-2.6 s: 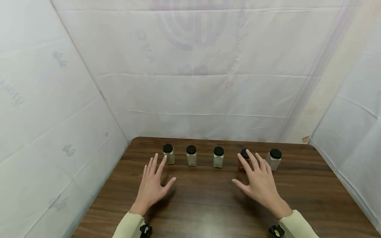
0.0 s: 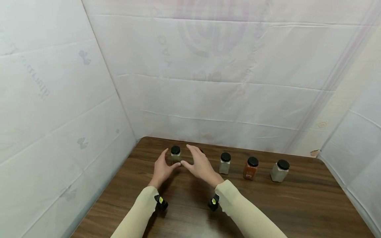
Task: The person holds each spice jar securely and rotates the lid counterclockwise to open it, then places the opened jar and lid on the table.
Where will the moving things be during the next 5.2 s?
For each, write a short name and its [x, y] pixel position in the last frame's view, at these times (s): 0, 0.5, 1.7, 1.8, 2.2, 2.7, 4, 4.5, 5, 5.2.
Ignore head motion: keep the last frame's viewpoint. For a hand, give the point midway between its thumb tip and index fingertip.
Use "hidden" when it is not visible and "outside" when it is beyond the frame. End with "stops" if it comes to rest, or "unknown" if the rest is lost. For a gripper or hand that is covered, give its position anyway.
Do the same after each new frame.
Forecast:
right hand: [179, 153] [173, 153] [170, 150] stops

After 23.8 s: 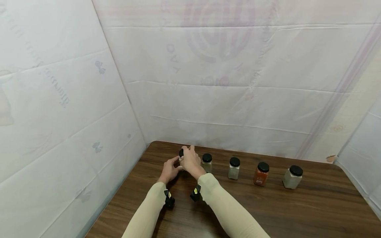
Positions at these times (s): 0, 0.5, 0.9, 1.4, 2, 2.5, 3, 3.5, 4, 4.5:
black spice jar lid with white lining: [183, 153] [182, 152] [183, 151] [184, 154] [188, 154] [189, 158] [191, 161] [191, 164] [187, 169] [184, 175]
right hand: [176, 153] [176, 152] [176, 151] [178, 153] [180, 154] [181, 158] [183, 162] [185, 164] [181, 168] [177, 175]

